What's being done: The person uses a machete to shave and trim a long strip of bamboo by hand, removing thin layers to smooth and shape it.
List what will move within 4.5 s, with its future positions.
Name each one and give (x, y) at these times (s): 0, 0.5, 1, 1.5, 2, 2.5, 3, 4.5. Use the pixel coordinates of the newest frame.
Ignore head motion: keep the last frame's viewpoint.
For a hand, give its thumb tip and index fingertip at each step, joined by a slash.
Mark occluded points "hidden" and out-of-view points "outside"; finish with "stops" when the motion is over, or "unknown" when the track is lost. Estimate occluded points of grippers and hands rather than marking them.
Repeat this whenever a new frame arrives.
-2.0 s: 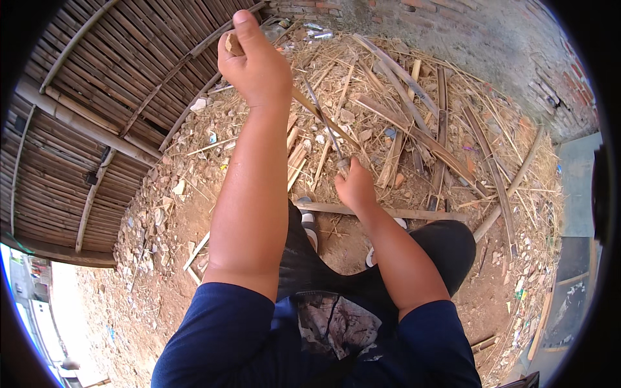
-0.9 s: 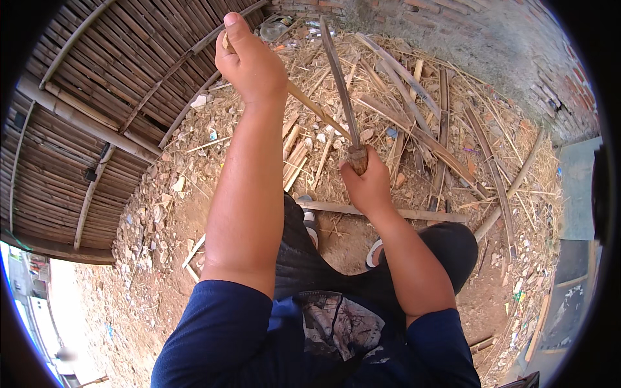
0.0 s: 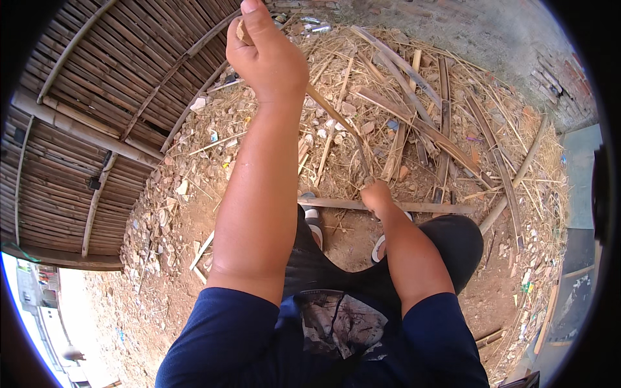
machete: (363, 160) (364, 89) (335, 87) (317, 101) (332, 121) (324, 143) (282, 153) (276, 148)
pale bamboo strip: (315, 96) (304, 84) (304, 98) (287, 105) (290, 103) (251, 109) (227, 134) (229, 130)
left hand: (237, 3)/(262, 34) (199, 15)/(248, 42) (207, 44)/(224, 73) (191, 62)/(207, 86) (191, 59)/(207, 86) (136, 69)/(147, 91) (115, 117)/(123, 128) (115, 114)/(120, 126)
right hand: (361, 190)/(365, 189) (358, 145)/(365, 143) (345, 163)/(354, 153) (339, 169)/(345, 155) (345, 174)/(350, 165) (335, 188)/(343, 181) (303, 192)/(308, 180) (304, 185)/(311, 176)

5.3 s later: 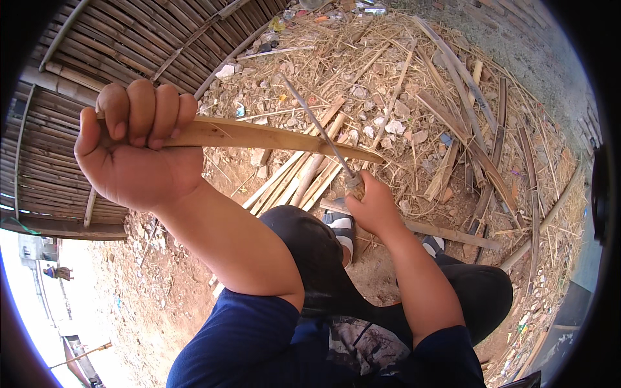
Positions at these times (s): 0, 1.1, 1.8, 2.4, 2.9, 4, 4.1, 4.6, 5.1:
machete: (322, 132) (334, 148) (367, 167) (353, 164) (339, 161) (352, 167) (350, 162) (360, 170) (315, 148)
pale bamboo strip: (247, 136) (281, 140) (278, 139) (274, 148) (268, 145) stops
left hand: (88, 117)/(113, 141) (88, 118)/(100, 136) (90, 117)/(103, 134) (87, 125)/(98, 142) (95, 119)/(105, 132) (93, 114)/(105, 128) (95, 115)/(106, 127) (94, 114)/(106, 127) (91, 116)/(101, 135)
right hand: (351, 197)/(356, 184) (348, 201)/(356, 188) (359, 203)/(360, 202) (357, 208)/(363, 201) (355, 207)/(365, 195) (361, 208)/(370, 199) (362, 208)/(371, 199) (369, 210)/(378, 201) (344, 200)/(352, 187)

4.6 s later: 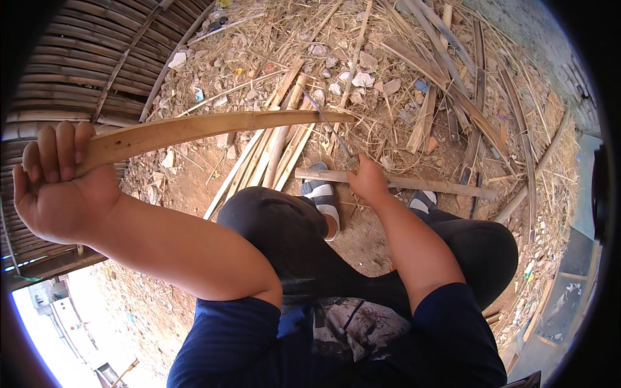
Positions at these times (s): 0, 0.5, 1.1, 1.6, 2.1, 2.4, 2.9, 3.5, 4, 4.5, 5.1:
machete: (331, 130) (274, 116) (258, 123) (279, 112) (330, 122) (326, 131) (299, 118) (268, 115) (245, 120) (270, 122) (300, 107)
left hand: (27, 162)/(38, 170) (21, 168)/(34, 180) (21, 167)/(34, 181) (18, 171)/(33, 183) (21, 175)/(33, 187) (22, 167)/(34, 183) (24, 161)/(35, 176) (28, 163)/(37, 175) (27, 174)/(40, 166) (26, 173)/(44, 165) (16, 172)/(33, 175)
right hand: (348, 172)/(356, 161) (316, 167)/(323, 151) (311, 167)/(317, 153) (313, 166)/(321, 151) (337, 168)/(346, 158) (341, 176)/(349, 165) (324, 171)/(334, 158) (297, 171)/(305, 160) (290, 180)/(297, 162) (303, 178)/(311, 161) (318, 162)/(326, 150)

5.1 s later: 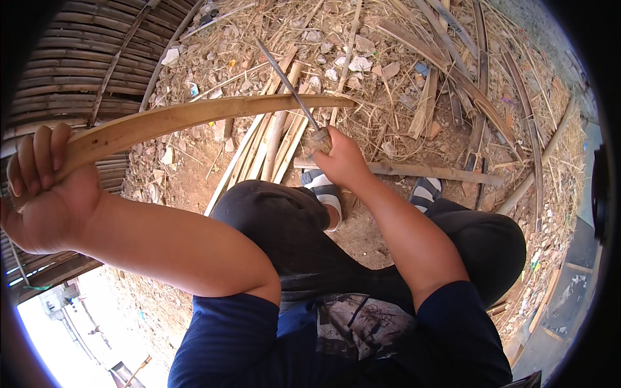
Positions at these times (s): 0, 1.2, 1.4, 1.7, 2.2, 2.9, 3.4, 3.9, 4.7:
machete: (294, 94) (316, 109) (290, 111) (350, 135) (271, 120) (332, 119) (465, 8) hidden hidden
pale bamboo strip: (189, 113) (208, 135) (204, 133) (199, 131) (193, 133) (146, 166) (190, 35) (340, 10) (540, 65)
right hand: (315, 152)/(323, 138) (333, 159)/(339, 146) (324, 162)/(330, 146) (353, 170)/(360, 164) (313, 168)/(316, 154) (344, 162)/(350, 152) (440, 99)/(449, 96) unknown

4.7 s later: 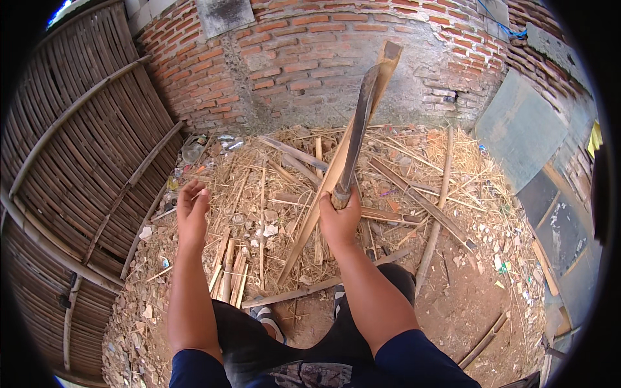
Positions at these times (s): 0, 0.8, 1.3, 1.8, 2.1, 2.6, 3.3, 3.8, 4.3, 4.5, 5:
machete: (356, 139) (282, 170) (304, 158) (317, 144) (336, 137) (269, 166) (251, 206) (269, 190) (321, 170) (329, 172) (319, 180)
pale bamboo strip: (337, 165) (279, 188) (292, 186) (286, 166) (257, 140) (219, 227) (193, 289) (203, 292) stops
weathered bamboo strip: (325, 284) (325, 284) (325, 284) (325, 284) (325, 284) (325, 284) (325, 284) (325, 284) (325, 284) (319, 292) (301, 280)
left hand: (204, 191)/(198, 182) (296, 261)/(288, 243) (285, 252)/(276, 243) (254, 241)/(243, 234) (226, 218)/(216, 215) (196, 262)/(188, 264) (188, 299)/(183, 296) (193, 332)/(178, 319) (235, 322)/(233, 310) (244, 317)/(244, 307) (226, 291)/(224, 288)
right hand: (326, 194)/(333, 188) (281, 230)/(287, 216) (281, 216)/(287, 207) (279, 197)/(287, 197) (296, 186)/(305, 186) (268, 221)/(273, 213) (279, 241)/(287, 226) (286, 231)/(300, 218) (324, 209)/(336, 207) (332, 211)/(343, 210) (320, 213)/(331, 208)

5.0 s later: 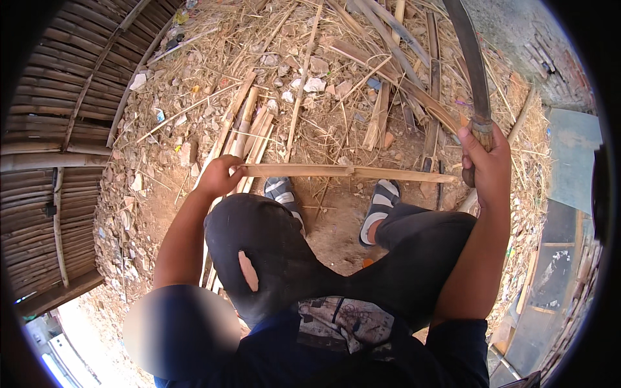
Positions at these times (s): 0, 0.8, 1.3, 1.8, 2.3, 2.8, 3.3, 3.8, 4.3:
machete: (475, 78) (478, 50) (518, 76) (473, 57) (378, 74) (362, 48) (330, 58) (291, 100) (275, 113)
weathered bamboo strip: (349, 172) (348, 163) (381, 190) outside (222, 320) (228, 124) (218, 115) (220, 117) (192, 134)
left hand: (243, 169)/(240, 163) (206, 137)/(200, 122) (202, 138)/(196, 117) (57, 294)/(49, 272) unknown
right hand: (460, 127)/(466, 123) (466, 136)/(467, 125) (495, 147)/(490, 136) (462, 142)/(458, 127) (389, 173)/(390, 155) (339, 172)/(354, 156) (339, 185)/(349, 159) (313, 181)/(322, 162) (306, 179)/(317, 159)

